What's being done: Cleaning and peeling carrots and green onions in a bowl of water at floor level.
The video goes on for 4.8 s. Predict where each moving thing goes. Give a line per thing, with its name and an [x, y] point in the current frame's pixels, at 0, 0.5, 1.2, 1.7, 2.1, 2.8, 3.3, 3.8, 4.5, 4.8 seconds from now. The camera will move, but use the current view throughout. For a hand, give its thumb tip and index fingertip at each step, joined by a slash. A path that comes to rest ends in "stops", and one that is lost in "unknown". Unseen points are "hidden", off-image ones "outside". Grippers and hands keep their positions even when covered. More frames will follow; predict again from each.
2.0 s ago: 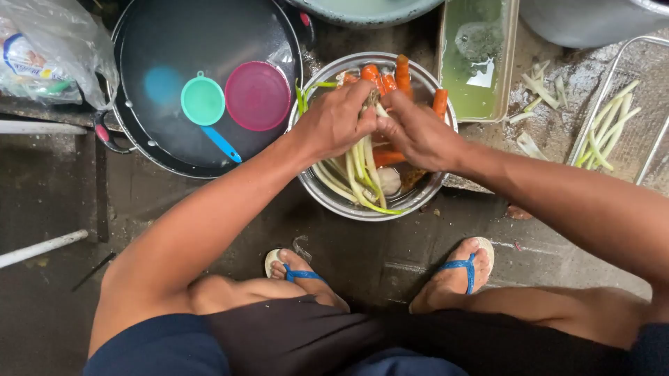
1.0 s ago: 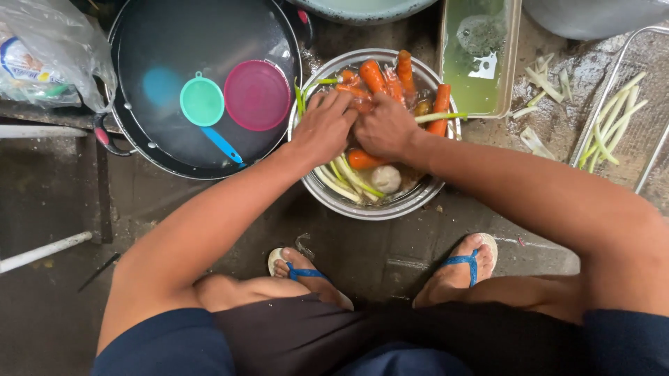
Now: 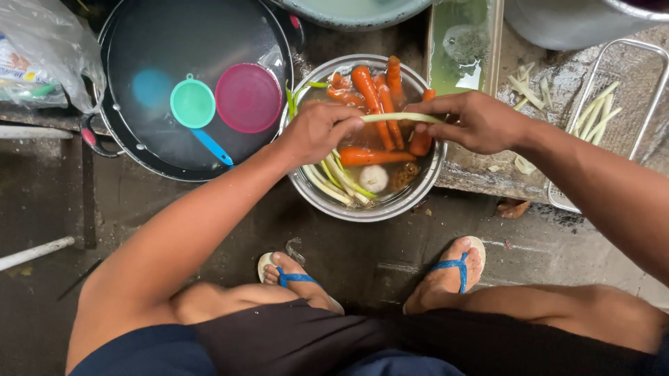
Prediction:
long green onion: [402, 117] [400, 127] [411, 120] [415, 125] [426, 102] [508, 60] [603, 60] [574, 33] outside [399, 70]
left hand: [361, 119]/[370, 122] [402, 143]/[412, 110] [403, 127]/[413, 111] [393, 121]/[390, 125] [351, 117]/[348, 119] [300, 122]/[311, 128] [462, 161]/[456, 162] [520, 135]/[518, 145] [411, 22]/[418, 36] [378, 70]/[380, 96]
right hand: [428, 130]/[404, 111] [411, 131]/[418, 129] [414, 131]/[421, 116] [426, 132]/[430, 127] [454, 102]/[467, 102] [576, 50]/[583, 61] [634, 63]/[615, 62] [612, 18]/[592, 28] outside [411, 62]/[408, 6]

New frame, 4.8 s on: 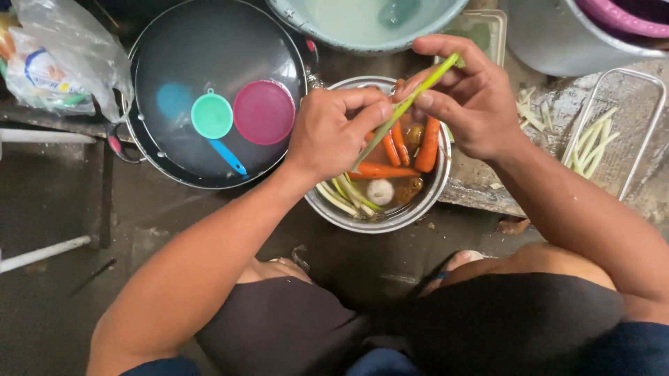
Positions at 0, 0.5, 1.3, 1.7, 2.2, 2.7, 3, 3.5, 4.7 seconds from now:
long green onion: [408, 102] [413, 90] [443, 69] [520, 44] [642, 108] [615, 104] [538, 91] [492, 91] [510, 129]
left hand: [388, 103]/[389, 125] [383, 103]/[382, 115] [302, 42]/[308, 43] [266, 25]/[270, 27] [510, 150]/[508, 153] [537, 147]/[531, 132] [489, 135]/[493, 135] [434, 124]/[437, 129] [436, 131]/[422, 121]
right hand: [419, 96]/[417, 46] [394, 110]/[397, 98] [465, 67]/[465, 53] [562, 44]/[573, 37] outside [637, 89]/[646, 75] [504, 120]/[510, 106] [445, 118]/[442, 111] [439, 128]/[443, 123]

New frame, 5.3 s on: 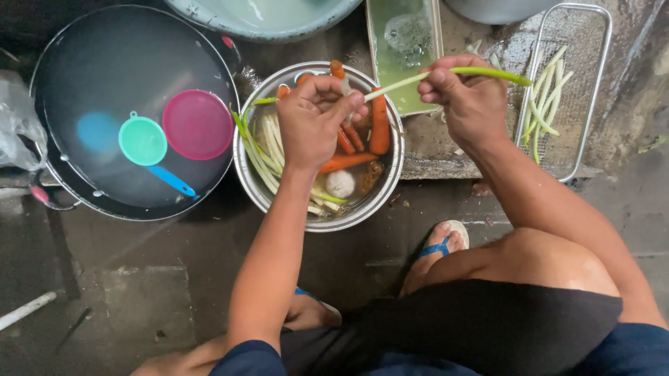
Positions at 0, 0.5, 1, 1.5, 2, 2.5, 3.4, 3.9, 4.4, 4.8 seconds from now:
long green onion: [439, 74] [450, 66] [501, 118] [560, 118] [535, 105] [518, 103] [525, 126] [526, 136] [521, 137] [530, 135]
left hand: [363, 97]/[351, 93] [364, 86]/[358, 84] [467, 102]/[477, 99] [484, 88]/[483, 84] [515, 93]/[515, 69] [512, 79]/[504, 65] [518, 78]/[524, 64] [515, 92]/[521, 80] [506, 97]/[516, 93] [499, 89]/[510, 88]
right hand: [431, 71]/[431, 73] [492, 54]/[499, 51] [485, 118]/[462, 117] [551, 89]/[530, 97] [525, 91]/[517, 100] [507, 95]/[511, 83] [525, 92]/[508, 106] [527, 96]/[524, 117] [522, 100]/[525, 123] [529, 94]/[533, 121]

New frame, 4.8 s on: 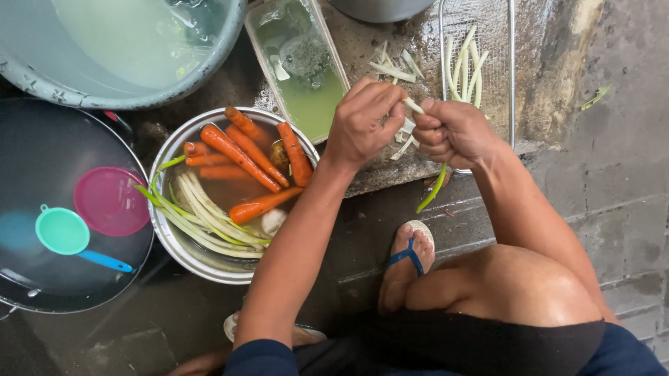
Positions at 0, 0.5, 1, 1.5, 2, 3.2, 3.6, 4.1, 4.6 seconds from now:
long green onion: [439, 144] [460, 111] [445, 119] [445, 124] [441, 119] [222, 192] [211, 195] [199, 199] [189, 202]
left hand: [398, 102]/[407, 101] [396, 118]/[410, 119] [413, 108]/[417, 105] [410, 112]/[417, 107] [422, 112]/[429, 113] [232, 176]/[237, 171] [220, 199]/[228, 201] [219, 186]/[224, 190] [188, 187]/[187, 192]
right hand: [428, 102]/[438, 129] [450, 93]/[445, 118] [430, 107]/[419, 120] [427, 113]/[417, 117] [431, 112]/[427, 117] [271, 172]/[250, 162] [222, 209]/[211, 207] [247, 188]/[254, 191] [249, 185]/[266, 176]

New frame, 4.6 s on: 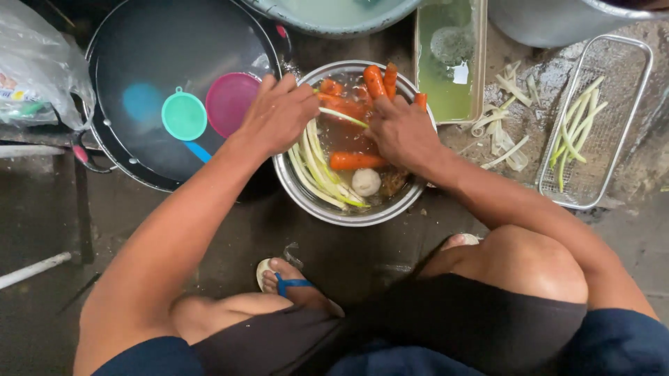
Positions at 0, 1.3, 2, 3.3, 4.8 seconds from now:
long green onion: [343, 117] [363, 130] [627, 145] [570, 137] [570, 137]
bunch of green onions: [316, 162] [316, 162] [316, 162] [322, 157] [332, 164]
left hand: [320, 112]/[310, 118] [333, 123]/[329, 124] [329, 121]/[310, 122] [342, 101]/[343, 104] [344, 126]/[341, 107]
right hand: [367, 132]/[380, 131] [382, 142]/[385, 153] [621, 144]/[621, 165] [331, 170]/[331, 150] [342, 131]/[359, 105]

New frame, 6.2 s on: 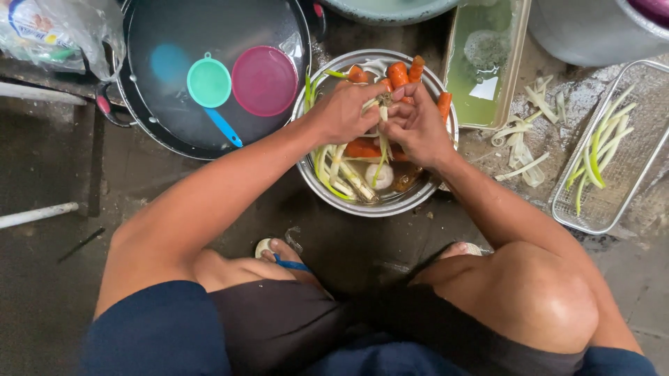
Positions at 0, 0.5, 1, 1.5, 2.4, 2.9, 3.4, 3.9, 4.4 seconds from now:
short green onion: [384, 144] [385, 140] [393, 135] [391, 128] [387, 129] [396, 132] [396, 133] [395, 129] [389, 143]
bunch of green onions: [337, 157] [324, 151] [318, 140] [317, 151] stops
left hand: [372, 113]/[392, 94] [370, 116]/[376, 112] [343, 97]/[356, 82] [394, 125]/[402, 107] [386, 123]/[389, 117] [379, 96]/[376, 104] [369, 80]/[365, 94] [352, 86]/[352, 96] [383, 116]/[376, 116]
right hand: [377, 130]/[391, 96] [384, 134]/[392, 103] [394, 121]/[398, 104] [407, 109]/[417, 86] [393, 124]/[403, 96] [398, 130]/[396, 108] [396, 131]/[392, 112] [398, 133]/[387, 110] [382, 124]/[376, 129]

